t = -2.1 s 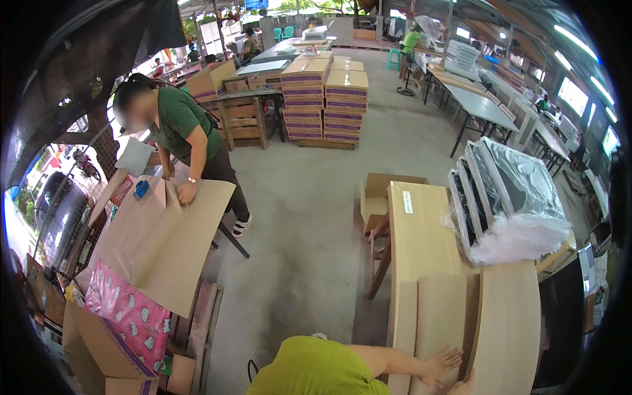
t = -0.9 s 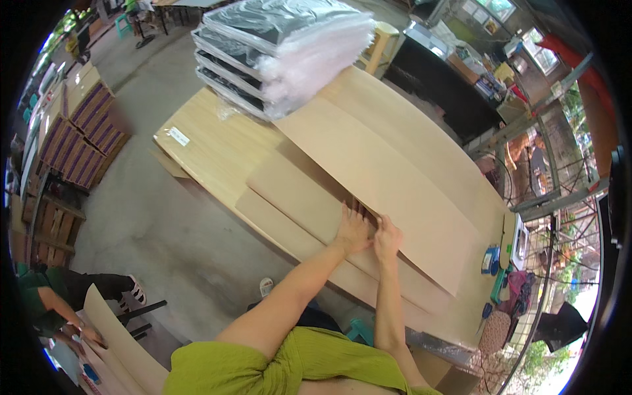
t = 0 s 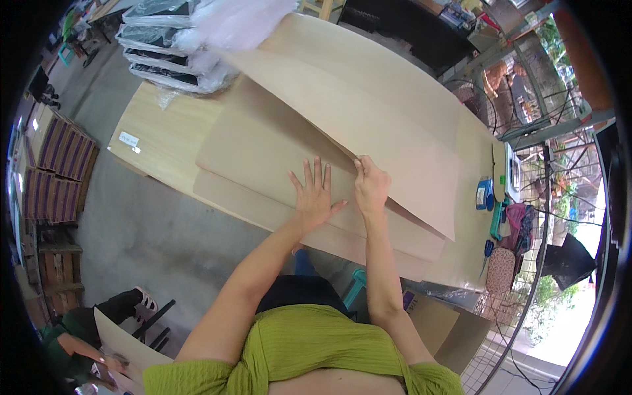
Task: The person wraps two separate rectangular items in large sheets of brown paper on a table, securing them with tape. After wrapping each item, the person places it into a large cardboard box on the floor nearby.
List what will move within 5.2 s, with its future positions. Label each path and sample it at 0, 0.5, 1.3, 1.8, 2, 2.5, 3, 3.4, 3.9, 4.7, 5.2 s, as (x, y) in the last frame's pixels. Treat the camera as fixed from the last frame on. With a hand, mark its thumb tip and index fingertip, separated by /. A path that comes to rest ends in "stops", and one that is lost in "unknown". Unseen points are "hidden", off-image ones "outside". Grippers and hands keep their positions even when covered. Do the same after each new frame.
brown paper-wrapped rectangular package: (346, 153) (336, 160) (328, 160) (348, 168) (345, 166) (334, 154) (342, 162) (337, 166) (346, 152) (346, 166) (337, 164)
left hand: (346, 203)/(327, 167) (326, 190)/(318, 162) (290, 164)/(295, 150) (283, 166)/(289, 153) (279, 167)/(284, 154) (288, 172)/(291, 158) (307, 209)/(281, 203) (309, 209)/(284, 195) (330, 182)/(323, 170) (349, 186)/(342, 162) (354, 209)/(335, 178)
right hand: (357, 166)/(356, 162) (339, 182)/(338, 171) (281, 201)/(302, 162) (444, 265)/(456, 246) (449, 170)/(449, 158) (337, 104)/(352, 98) (355, 107)/(363, 95) (351, 123)/(365, 104) (349, 189)/(351, 169) (359, 189)/(353, 176) (368, 179)/(363, 168)

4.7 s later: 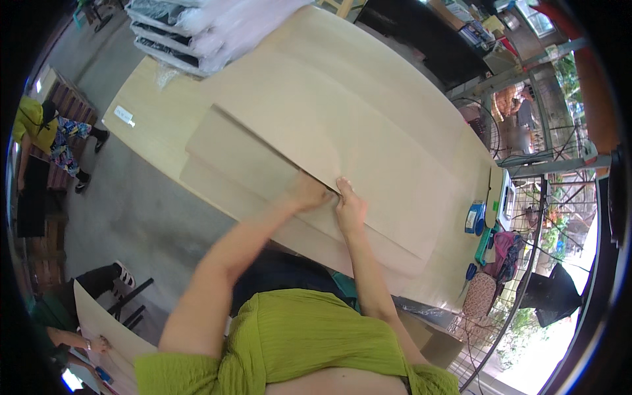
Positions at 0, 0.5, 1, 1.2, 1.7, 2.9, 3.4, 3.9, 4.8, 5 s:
brown paper-wrapped rectangular package: (331, 168) (321, 165) (325, 172) (349, 169) (328, 173) (307, 159) (309, 167) (331, 185) (312, 168) (310, 169)
blue tape dispenser: (475, 217) (475, 217) (475, 217) (475, 217) (475, 217) (269, 162) (319, 190) (403, 241) (252, 143) (268, 152)
left hand: (332, 189)/(328, 164) (335, 214)/(319, 179) (250, 163)/(232, 143) (275, 173)/(278, 156) (273, 175)/(276, 163) (233, 164)/(237, 133) (247, 162)/(237, 136) (275, 155)/(253, 133) (231, 163)/(220, 130) (249, 159)/(228, 129)
right hand: (342, 194)/(337, 180) (352, 185)/(348, 173) (312, 229)/(328, 188) (313, 229)/(329, 189) (397, 188)/(408, 169) (272, 170)/(259, 141) (318, 201)/(307, 173) (411, 260)/(408, 247) (261, 163)/(263, 129) (278, 178)/(283, 144)

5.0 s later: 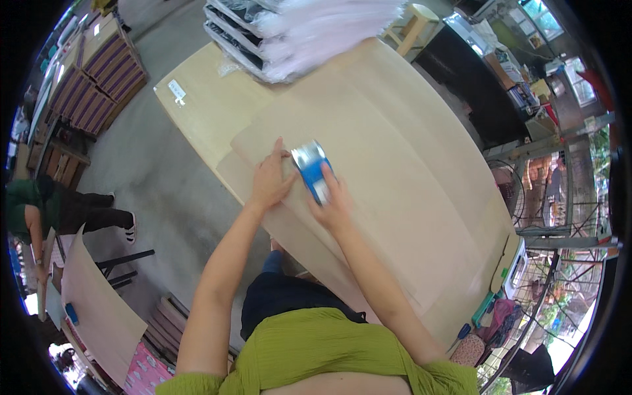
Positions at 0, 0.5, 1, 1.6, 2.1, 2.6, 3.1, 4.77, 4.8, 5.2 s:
brown paper-wrapped rectangular package: (346, 197) (369, 202) (373, 193) (398, 172) (392, 184) (391, 173) (388, 167) (385, 170) (382, 164) (393, 175)
blue tape dispenser: (314, 171) (442, 316) (444, 321) stops
left hand: (292, 172)/(280, 138) (302, 135)/(301, 106) (379, 124)/(374, 118) (348, 156)/(341, 135) (346, 299)/(352, 277) (344, 246)/(349, 234) (290, 160)/(335, 152) (290, 179)/(289, 187) (298, 170)/(298, 179) (305, 205)/(303, 210)
right hand: (314, 197)/(329, 168) (426, 316)/(448, 312) (379, 277)/(357, 270) (446, 186)/(454, 189) (391, 271)/(395, 236) (373, 258)/(391, 228) (330, 244)/(353, 244) (381, 262)/(375, 260) (378, 256)/(373, 254) (350, 283)/(346, 282)

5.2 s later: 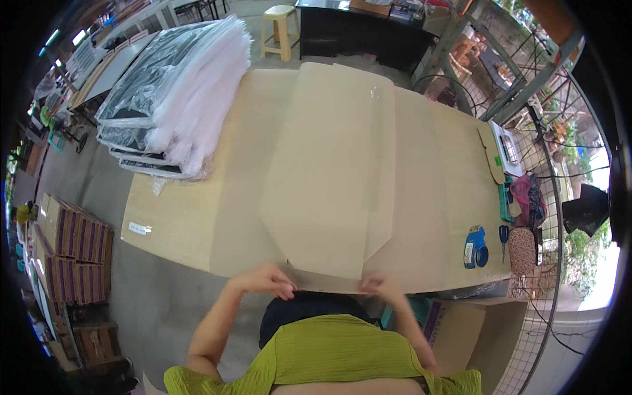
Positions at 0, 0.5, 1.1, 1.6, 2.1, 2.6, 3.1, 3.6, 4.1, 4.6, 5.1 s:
brown paper-wrapped rectangular package: (331, 173) (337, 165) (328, 152) (328, 152) (330, 151) (329, 147) (329, 146) (334, 155) (335, 158) (331, 152) (336, 157)
blue tape dispenser: (476, 247) (476, 247) (476, 247) (476, 247) (476, 247) (476, 247) (476, 247) (476, 247) (453, 213) (285, 190) (357, 202)
left hand: (283, 248)/(286, 251) (322, 241)/(333, 205) (279, 229)/(287, 196) (279, 262)/(290, 232) (283, 236)/(287, 228) (284, 222)/(283, 214) (294, 207)/(289, 205) (287, 207)/(277, 204) (284, 202)/(254, 217) stops
right hand: (366, 277)/(363, 278) (366, 241)/(369, 208) (331, 241)/(333, 203) (351, 241)/(368, 205) (364, 251)/(377, 224) (360, 232)/(360, 227) (355, 229)/(368, 209) (437, 252)/(456, 232) (450, 225)/(457, 202) (284, 193)/(272, 184) (356, 211)/(340, 194)

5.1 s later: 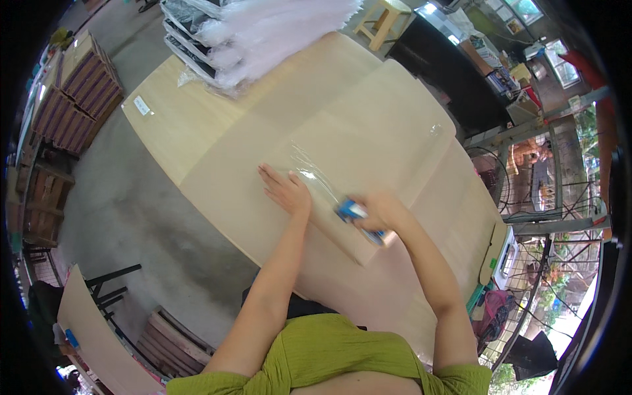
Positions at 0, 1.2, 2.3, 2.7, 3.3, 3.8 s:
brown paper-wrapped rectangular package: (370, 163) (365, 145) (386, 181) (379, 184) (380, 191) (375, 180)
blue tape dispenser: (362, 219) (429, 306) stops
left hand: (290, 172)/(262, 164) (281, 140)/(278, 127) (357, 116)/(351, 104) (332, 285)/(340, 267) (362, 267)/(359, 255) (322, 279)/(329, 267)
right hand: (355, 226)/(351, 199) (393, 243)/(412, 237) (417, 245)/(418, 235) (409, 219)/(429, 200) (391, 274)/(396, 232) (380, 247)/(404, 228)

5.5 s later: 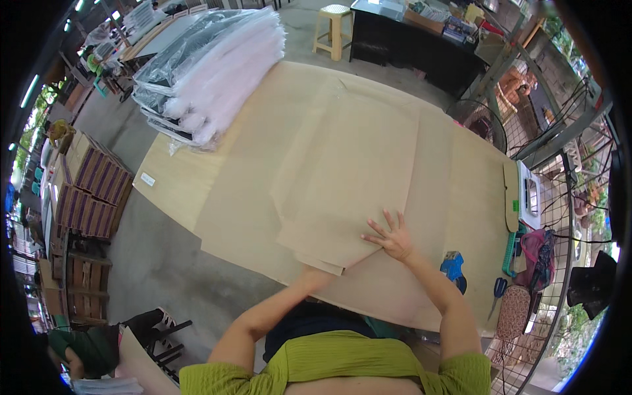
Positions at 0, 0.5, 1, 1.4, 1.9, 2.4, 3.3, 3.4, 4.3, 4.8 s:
brown paper-wrapped rectangular package: (346, 173) (359, 171) (354, 163) (357, 157) (354, 155) (356, 155) (357, 152) (362, 151) (326, 182) (327, 182)
left hand: (338, 267)/(334, 248) (362, 238)/(377, 202) (331, 229)/(348, 198) (299, 214)/(315, 182) (282, 215)/(301, 197) (282, 240)/(298, 213) (299, 211)/(288, 207) (299, 207)/(291, 202) (263, 237)/(262, 230) (279, 220)/(265, 201)
right hand: (385, 235)/(362, 234) (379, 240)/(383, 204) (351, 234)/(366, 195) (339, 229)/(347, 190) (341, 230)/(348, 191) (380, 240)/(421, 220) (374, 232)/(372, 222) (376, 233)/(375, 224) (336, 268)/(340, 263) (335, 257)/(344, 247)

